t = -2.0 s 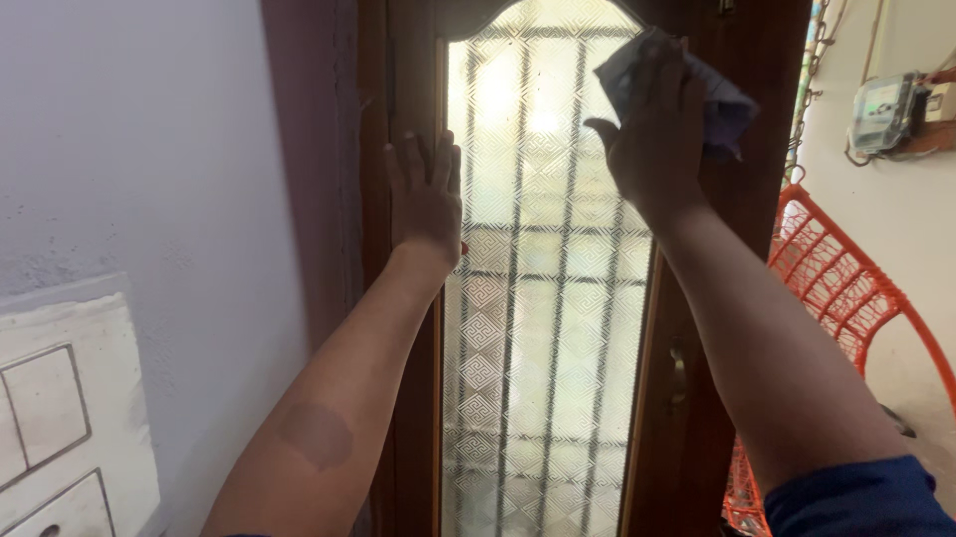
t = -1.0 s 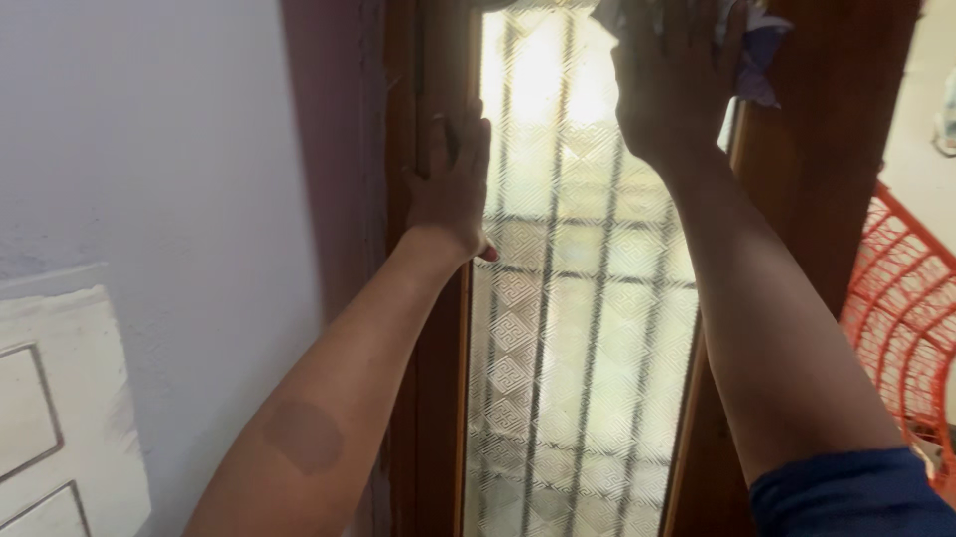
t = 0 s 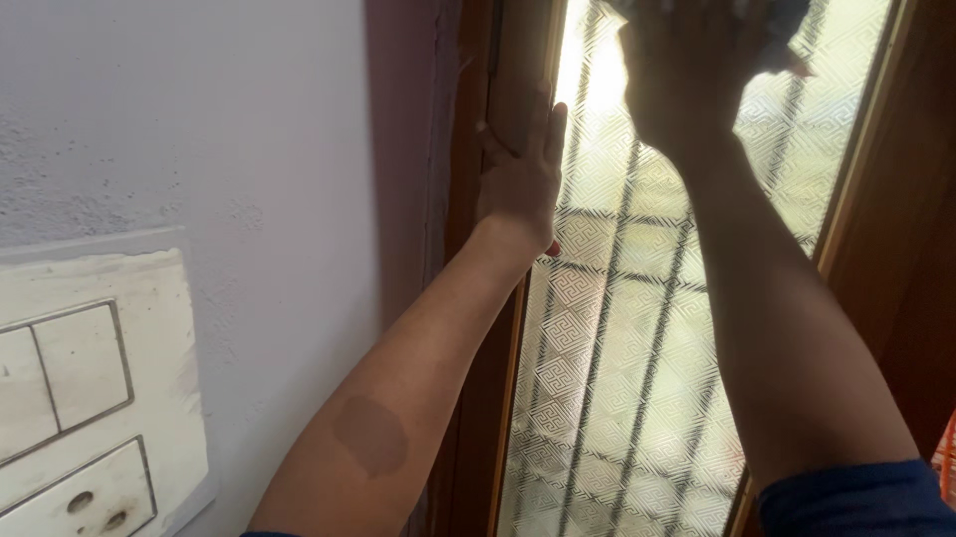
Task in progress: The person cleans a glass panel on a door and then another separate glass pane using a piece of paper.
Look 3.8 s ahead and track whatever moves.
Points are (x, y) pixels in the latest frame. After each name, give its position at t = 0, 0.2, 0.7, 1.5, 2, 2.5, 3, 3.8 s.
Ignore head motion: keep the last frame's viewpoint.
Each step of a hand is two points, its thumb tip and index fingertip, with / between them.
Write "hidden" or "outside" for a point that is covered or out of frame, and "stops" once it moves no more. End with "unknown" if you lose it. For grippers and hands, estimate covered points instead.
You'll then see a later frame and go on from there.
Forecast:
folded piece of printed paper: (714, 21) (679, 46) (634, 30) (623, 36) (669, 50) (742, 51) (789, 54) (864, 57)
left hand: (543, 254)/(554, 104) (540, 252)/(549, 104) (541, 252)/(547, 106) (528, 253)/(542, 113) (531, 234)/(542, 99) (525, 215)/(549, 106) (520, 218)/(557, 107) (527, 225)/(559, 109)
right hand: (638, 42)/outside (619, 80)/(621, 34) (587, 55)/(564, 47) (586, 50)/(570, 49) (636, 48)/(632, 38) (704, 36)/(705, 34) unknown

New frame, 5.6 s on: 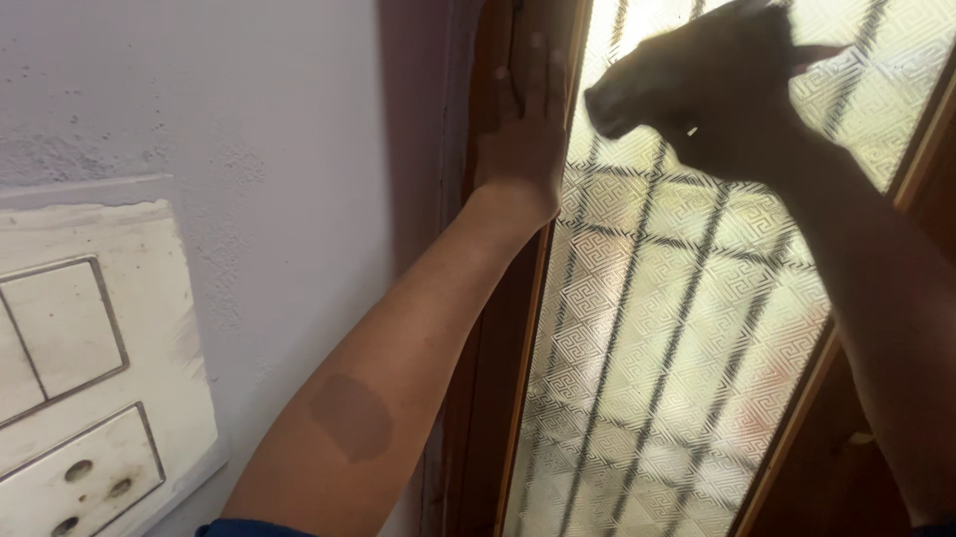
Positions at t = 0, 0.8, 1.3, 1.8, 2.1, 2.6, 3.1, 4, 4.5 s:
folded piece of printed paper: (696, 67) (685, 40) (765, 35) (839, 30) (844, 119) hidden hidden (846, 54) (896, 25)
left hand: (530, 174)/(557, 45) (520, 176)/(550, 39) (517, 150)/(575, 40) (501, 162)/(555, 50) (498, 158)/(557, 49) (501, 173)/(554, 58) (518, 183)/(557, 64) (530, 187)/(541, 43) (519, 168)/(555, 45)
right hand: (648, 67)/(634, 76) (627, 70)/(634, 61) unknown

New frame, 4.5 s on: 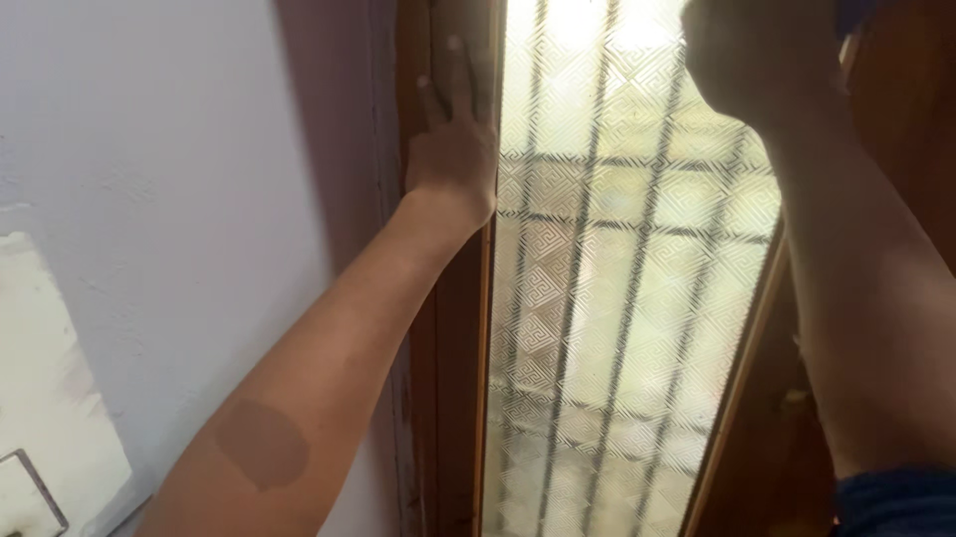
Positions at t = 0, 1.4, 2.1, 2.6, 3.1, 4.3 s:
folded piece of printed paper: (799, 18) (586, 39) (607, 153) (604, 185) hidden (598, 291)
left hand: (455, 173)/(477, 52) (451, 193)/(479, 73) (473, 210)/(488, 78) (482, 227)/(491, 98) (492, 230)/(500, 108) (503, 260)/(472, 136)
right hand: (690, 40)/(688, 29) (518, 57)/(530, 38) (548, 217)/(540, 139) (550, 242)/(554, 165) unknown

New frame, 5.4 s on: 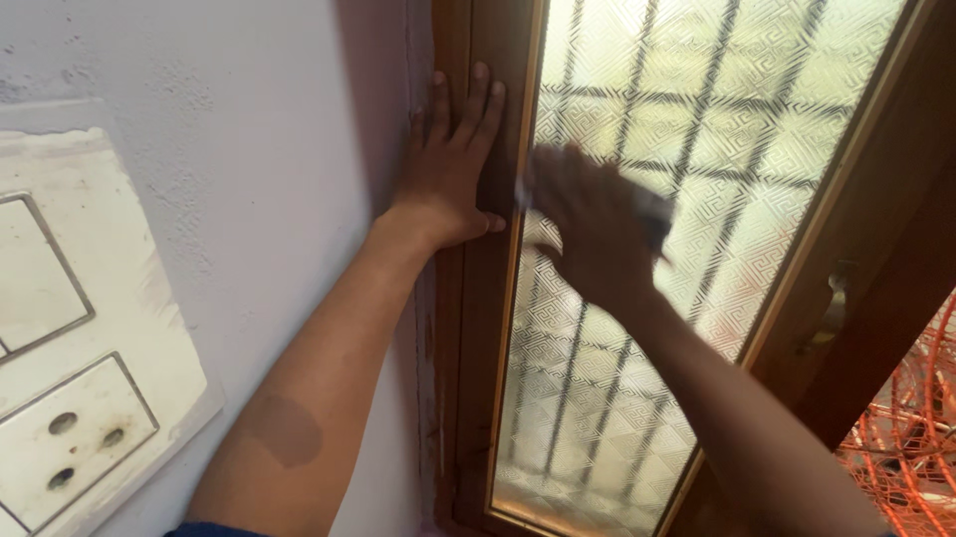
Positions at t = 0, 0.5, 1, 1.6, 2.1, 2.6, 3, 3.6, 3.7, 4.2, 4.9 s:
folded piece of printed paper: (595, 197) (587, 235) (588, 240) (608, 203) (644, 159) (610, 153) (730, 7) (798, 57) (741, 134) (751, 175) (685, 245)
left hand: (501, 230)/(499, 82) (504, 248)/(507, 98) (501, 264)/(513, 113) (509, 268)/(512, 117) (510, 260)/(515, 110) (521, 259)/(526, 109) (520, 258)/(524, 113) (559, 248)/(570, 150) (563, 248)/(575, 148) (569, 259)/(592, 151) (572, 269)/(590, 159)
right hand: (529, 247)/(533, 172) (522, 286)/(530, 213) (524, 294)/(536, 226) (541, 252)/(556, 179) (574, 204)/(599, 123) (544, 206)/(559, 127) (613, 47)/outside (673, 90)/(751, 17) (631, 157)/(703, 75) (664, 186)/(720, 114) (618, 273)/(635, 204)

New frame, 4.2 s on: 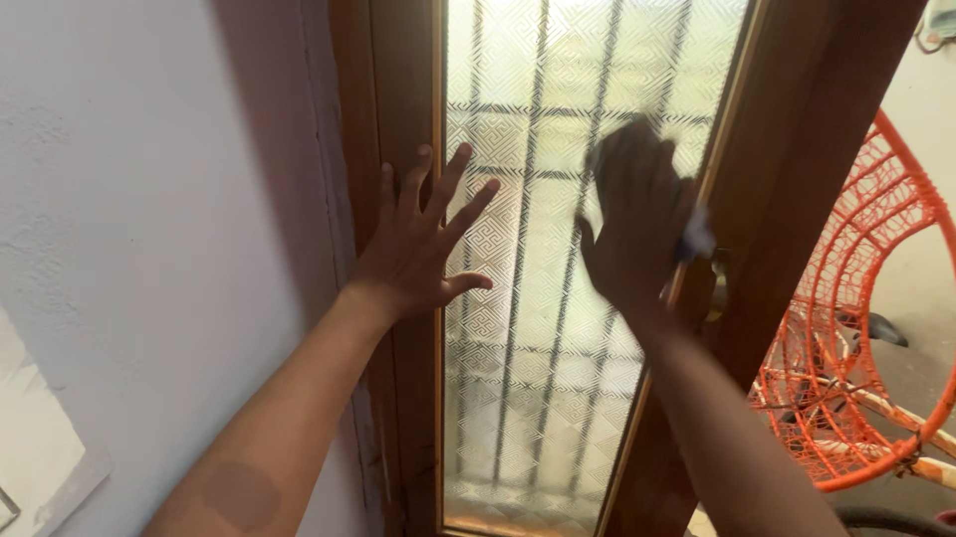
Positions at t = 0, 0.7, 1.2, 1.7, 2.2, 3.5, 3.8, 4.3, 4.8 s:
folded piece of printed paper: (650, 191) (602, 263) (572, 293) (516, 333) (524, 308) (510, 450) (489, 397) (526, 311) (504, 285)
left hand: (493, 292)/(496, 183) (496, 302)/(495, 192) (480, 289)/(483, 219) (452, 279)/(450, 212) (452, 276)/(437, 206) (427, 273)/(432, 224) (413, 353)/(391, 308) (417, 399)/(391, 354) (418, 413)/(392, 353)
right hand: (574, 208)/(612, 137) (545, 298)/(549, 229) (525, 324)/(525, 261) (483, 385)/(460, 326) (480, 356)/(468, 286) (476, 489)/(459, 437) (450, 448)/(444, 388) (473, 365)/(481, 306) (456, 328)/(474, 265)

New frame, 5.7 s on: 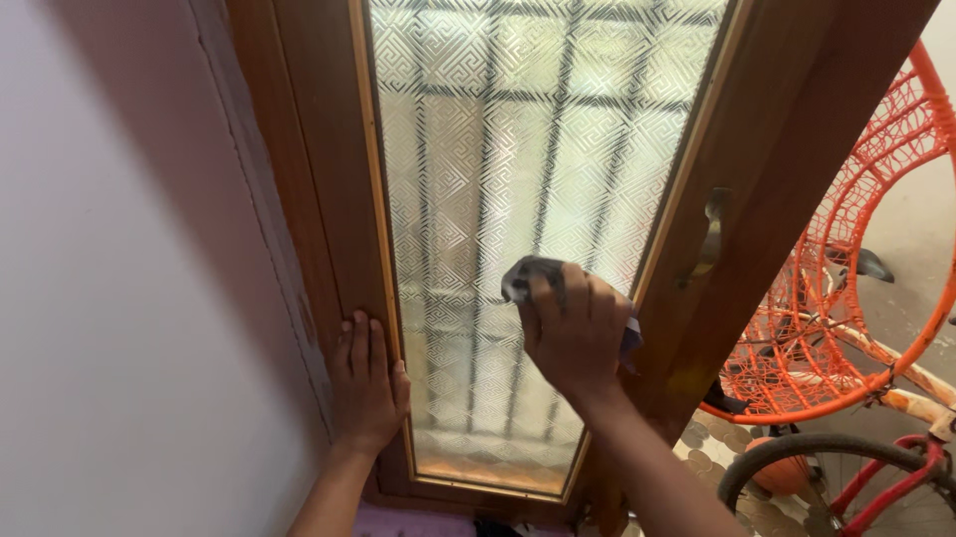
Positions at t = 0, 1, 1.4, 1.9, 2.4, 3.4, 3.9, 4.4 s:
folded piece of printed paper: (568, 301) (521, 375) (475, 379) (479, 433) (467, 454) (508, 482) (458, 482) (519, 435)
left hand: (399, 366)/(375, 324) (396, 391)/(370, 356) (398, 422)/(363, 378) (398, 437)/(362, 383) (399, 455)/(375, 395) (402, 461)/(375, 401) (400, 458)/(368, 398) (383, 438)/(369, 392)
right hand: (523, 302)/(537, 274) (493, 390)/(490, 380) (450, 397)/(439, 386) (459, 446)/(445, 425) (451, 466)/(424, 450) (503, 511)/(488, 491) (468, 517)/(465, 505) (527, 463)/(509, 445)

